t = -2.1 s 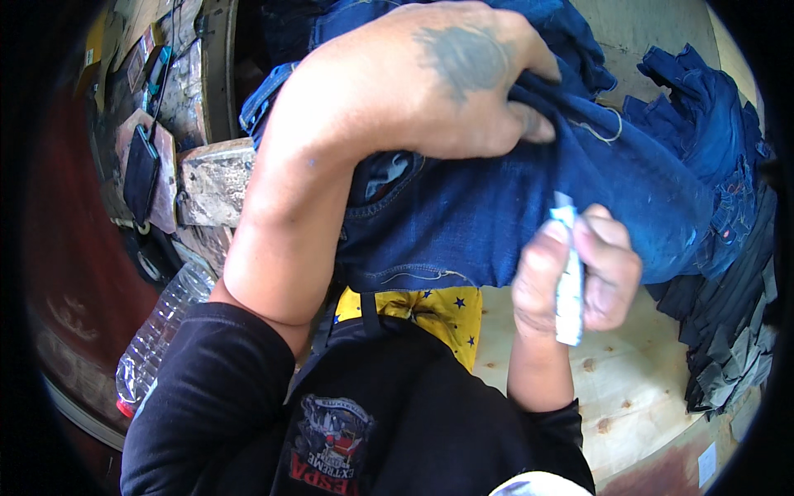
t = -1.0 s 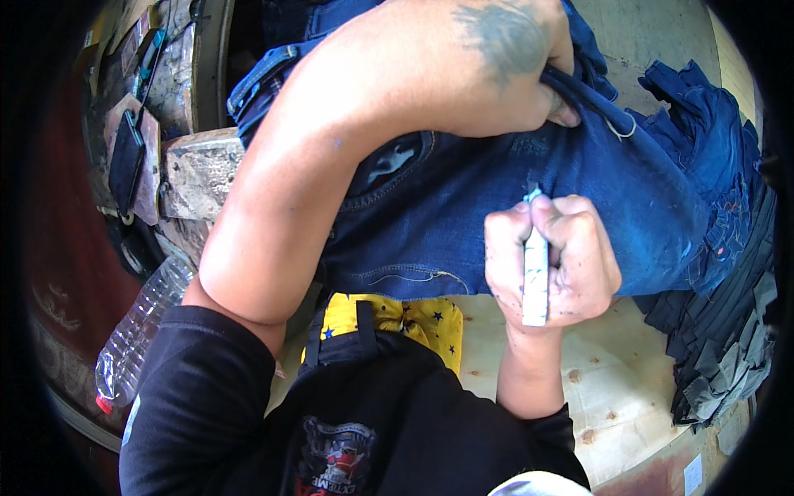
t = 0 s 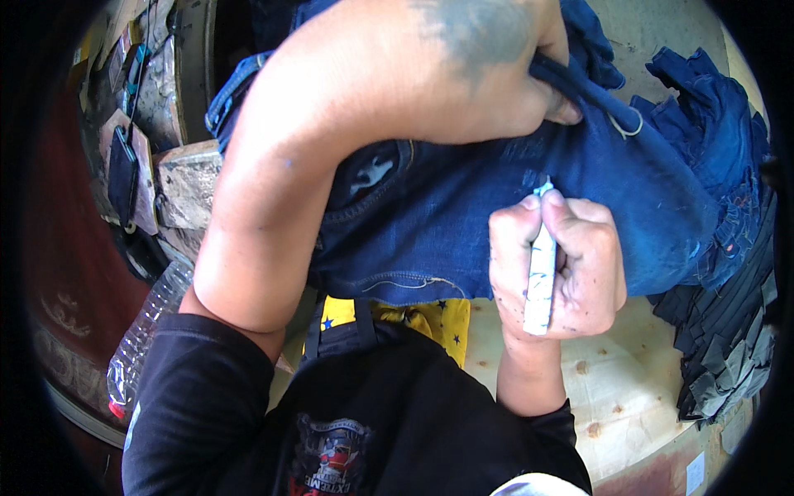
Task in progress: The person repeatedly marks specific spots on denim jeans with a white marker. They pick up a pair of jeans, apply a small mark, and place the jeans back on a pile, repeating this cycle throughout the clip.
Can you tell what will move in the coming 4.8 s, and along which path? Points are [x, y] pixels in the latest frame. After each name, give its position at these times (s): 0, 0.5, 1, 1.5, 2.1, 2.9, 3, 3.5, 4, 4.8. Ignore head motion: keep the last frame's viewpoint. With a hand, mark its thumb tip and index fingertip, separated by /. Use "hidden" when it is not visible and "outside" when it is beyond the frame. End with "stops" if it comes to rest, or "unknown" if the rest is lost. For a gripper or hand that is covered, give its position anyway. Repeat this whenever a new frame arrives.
white marker-like tool: [541, 260] [552, 271] [541, 281] [550, 264] [552, 264] [556, 280] [553, 267] [548, 267] [436, 316] [515, 429]
blue jeans with side pocket: [478, 198] [487, 200] [486, 200] [483, 201] [486, 199] [491, 199] [485, 198] [499, 189] [540, 188] [590, 215]
left hand: [564, 123]/[539, 89] [596, 93]/[565, 50] [559, 110]/[518, 85] [599, 117]/[556, 90] [571, 119]/[523, 104] [576, 127]/[523, 112] [557, 112]/[505, 98] [542, 115]/[509, 92] [255, 141]/[243, 193] [471, 258]/[475, 212]
right hand: [541, 200]/[548, 211] [553, 203]/[559, 220] [541, 203]/[548, 216] [552, 204]/[558, 221] [547, 200]/[556, 210] [554, 214]/[562, 228] [554, 205]/[562, 214] [548, 208]/[558, 225] [386, 303]/[406, 270] [497, 439]/[515, 408]

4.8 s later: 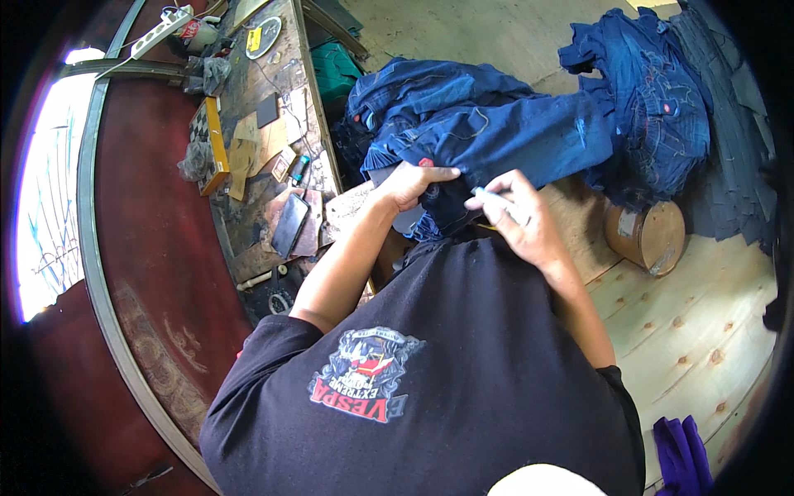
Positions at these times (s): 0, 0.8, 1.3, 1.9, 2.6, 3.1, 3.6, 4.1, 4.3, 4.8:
white marker-like tool: [501, 205] [507, 208] [497, 213] [481, 214] [509, 208] [628, 129] [699, 136] [738, 93] [689, 60] [689, 59]
blue jeans with side pocket: [490, 143] [486, 156] [487, 157] [487, 156] [488, 156] [493, 161] [591, 137] [621, 56] [519, 55] [425, 88]
left hand: [459, 175]/[460, 170] [449, 197]/[463, 186] [449, 201]/[464, 189] [440, 210]/[451, 195] [438, 218]/[449, 195] [402, 232]/[389, 200] [546, 165]/[539, 155] [569, 38]/[555, 22] [414, 58]/[402, 54] [547, 75]/[538, 62]
right hand: [487, 201]/[489, 192] [495, 201]/[498, 194] [492, 205]/[494, 201] [476, 207]/[478, 201] [499, 201]/[499, 195] [620, 115]/[618, 103] [699, 133]/[698, 132] [733, 78]/[732, 77] [683, 48]/[679, 42] [662, 100]/[667, 88]

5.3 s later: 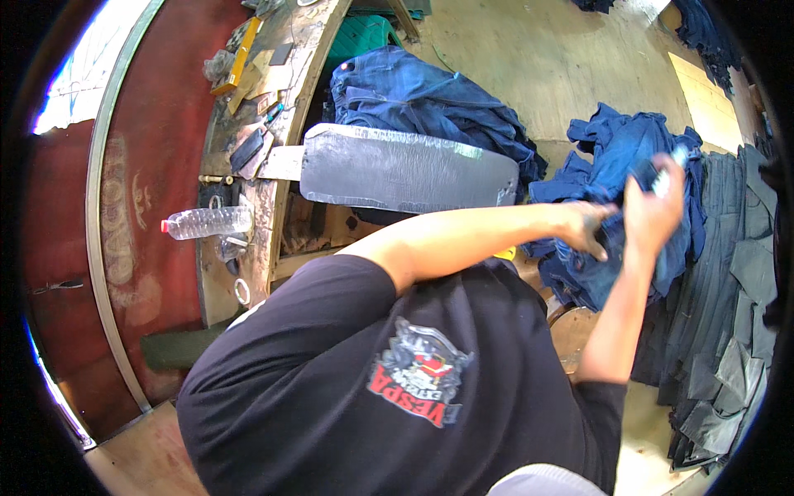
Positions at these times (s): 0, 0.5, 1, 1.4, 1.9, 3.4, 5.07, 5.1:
white marker-like tool: [666, 176] hidden hidden hidden [491, 159] [401, 178] [383, 171] [382, 173]
blue jeans with elastic waistband: [618, 211] [491, 185] [465, 184] [421, 176] [397, 169] [401, 178] stops
left hand: [602, 264]/[614, 202] [435, 191]/[439, 203] [418, 170]/[441, 175] [321, 188]/[323, 176] [363, 156]/[354, 130] [393, 144]/[397, 139] [394, 120]/[403, 113] [394, 120]/[403, 113]
right hand: [640, 172]/[658, 158] [401, 109]/[398, 99] [503, 147]/[510, 163] [449, 125]/[458, 126] [477, 163]/[487, 141] [391, 165]/[399, 169] [385, 163]/[381, 159] [384, 165]/[381, 161]

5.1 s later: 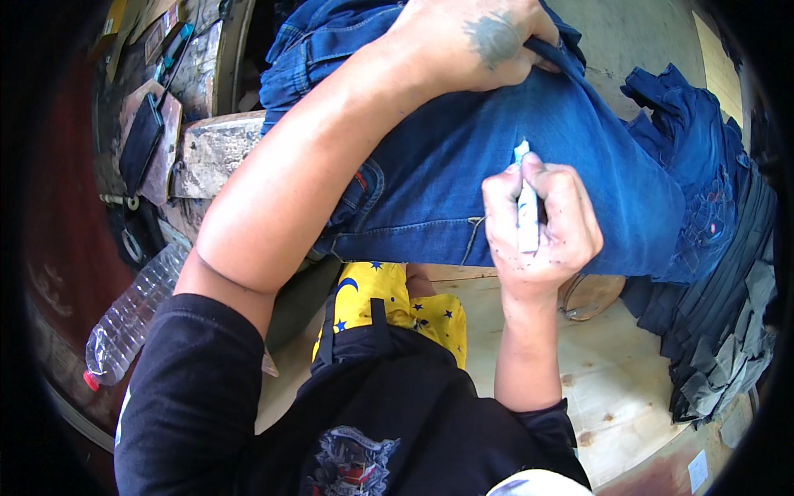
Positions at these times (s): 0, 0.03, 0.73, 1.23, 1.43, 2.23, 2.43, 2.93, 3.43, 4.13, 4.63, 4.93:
white marker-like tool: [526, 201] [523, 205] [516, 247] [524, 247] [527, 224] [523, 240] [523, 239] [605, 235] [532, 201] [591, 217] [584, 237] [582, 243]
blue jeans with elastic waistband: [484, 155] [485, 155] [483, 161] [490, 162] [490, 162] [495, 162] [493, 166] [508, 167] [504, 162] [514, 165] [513, 174] [510, 174]
left hand: [516, 53]/[533, 41] [516, 52]/[532, 40] [522, 57]/[539, 40] [528, 57]/[545, 42] [525, 55]/[536, 41] [536, 57]/[542, 47] [537, 59]/[544, 47] [527, 77]/[550, 57] [468, 172]/[475, 160] [500, 234]/[504, 228] [487, 226]/[482, 232] [477, 222]/[470, 231]
right hand: [519, 171]/[526, 170] [517, 175]/[524, 175] [510, 215]/[516, 218] [514, 207]/[524, 213] [520, 192]/[529, 195] [515, 198]/[523, 205] [518, 200]/[527, 208] [629, 201]/[604, 195] [507, 194]/[508, 177] [566, 192]/[571, 213] [561, 212]/[557, 244] [554, 217]/[554, 248]

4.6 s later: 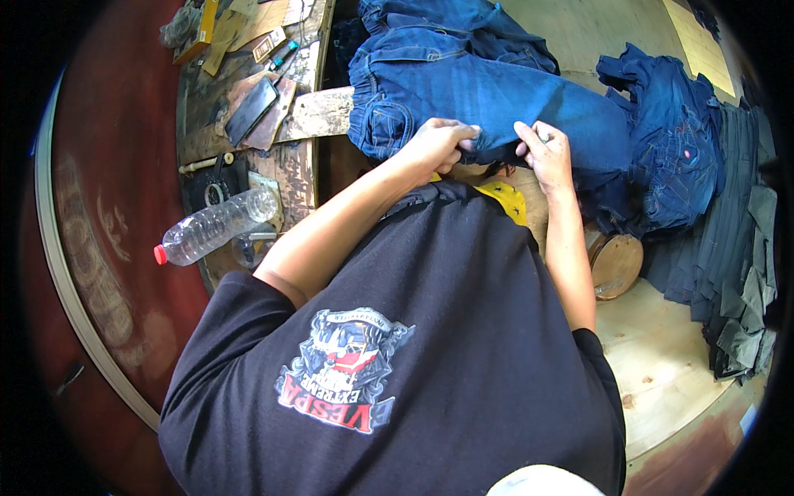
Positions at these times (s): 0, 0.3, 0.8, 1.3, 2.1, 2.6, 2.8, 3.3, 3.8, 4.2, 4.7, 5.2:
white marker-like tool: [541, 138] [540, 140] [548, 140] [547, 143] [528, 174] [501, 180] [502, 179] [615, 197] [665, 210] [686, 216] [659, 153] hidden
blue jeans with elastic waistband: [484, 105] [483, 106] [487, 106] [486, 108] [486, 106] [485, 107] [485, 107] [489, 111] [513, 112] [597, 149] [543, 124] [482, 109]
left hand: [476, 134]/[475, 140] [472, 137]/[470, 145] [482, 129]/[479, 137] [462, 144]/[475, 137] [434, 173]/[478, 133] [432, 174]/[480, 130] [434, 173]/[482, 131] [484, 153]/[477, 142] [411, 72]/[363, 50] [555, 105]/[546, 116] [450, 92]/[450, 104] [306, 100]/[286, 96]
right hand: [520, 124]/[527, 147] [516, 127]/[525, 149] [522, 126]/[530, 146] [579, 132]/[544, 128] [523, 160]/[526, 153] [503, 167]/[506, 158] [498, 171]/[500, 163] [608, 135]/[603, 122] [646, 128]/[645, 133] [686, 207]/[687, 207] [651, 156]/[650, 148] [523, 52]/[526, 45]

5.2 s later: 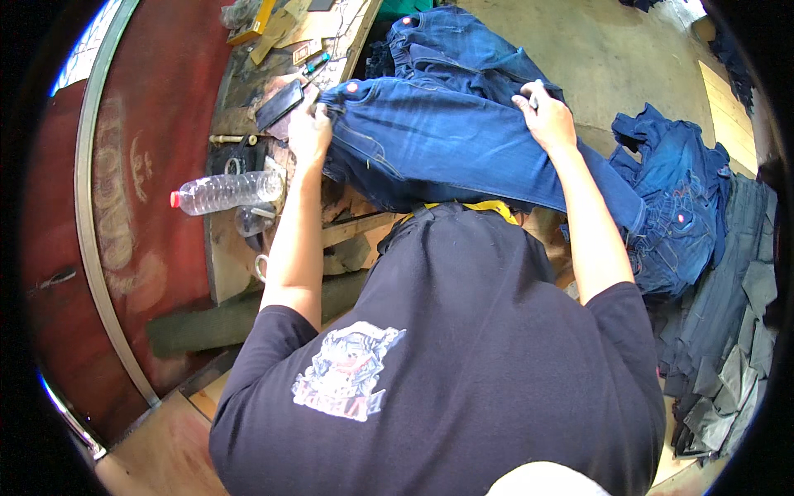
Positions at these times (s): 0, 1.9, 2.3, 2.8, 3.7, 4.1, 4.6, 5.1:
white marker-like tool: hidden [535, 147] [527, 163] [533, 156] [536, 156] [535, 159] [538, 161] [559, 167]
blue jeans with elastic waistband: [471, 143] [488, 154] [487, 154] [488, 150] [494, 137] [495, 139] [497, 142] [489, 153]
left hand: [325, 107]/[311, 99] [541, 124]/[537, 120] [540, 124]/[533, 120] [539, 124]/[532, 121] [543, 115]/[530, 117] [544, 119]/[530, 119] [545, 120]/[531, 118] [545, 127]/[542, 121]
right hand: [517, 95]/[523, 89] [532, 135]/[535, 127] [528, 151]/[529, 146] [531, 145]/[533, 138] [533, 146]/[536, 139] [533, 147]/[537, 143] [535, 149]/[538, 145] [558, 152]/[554, 150]

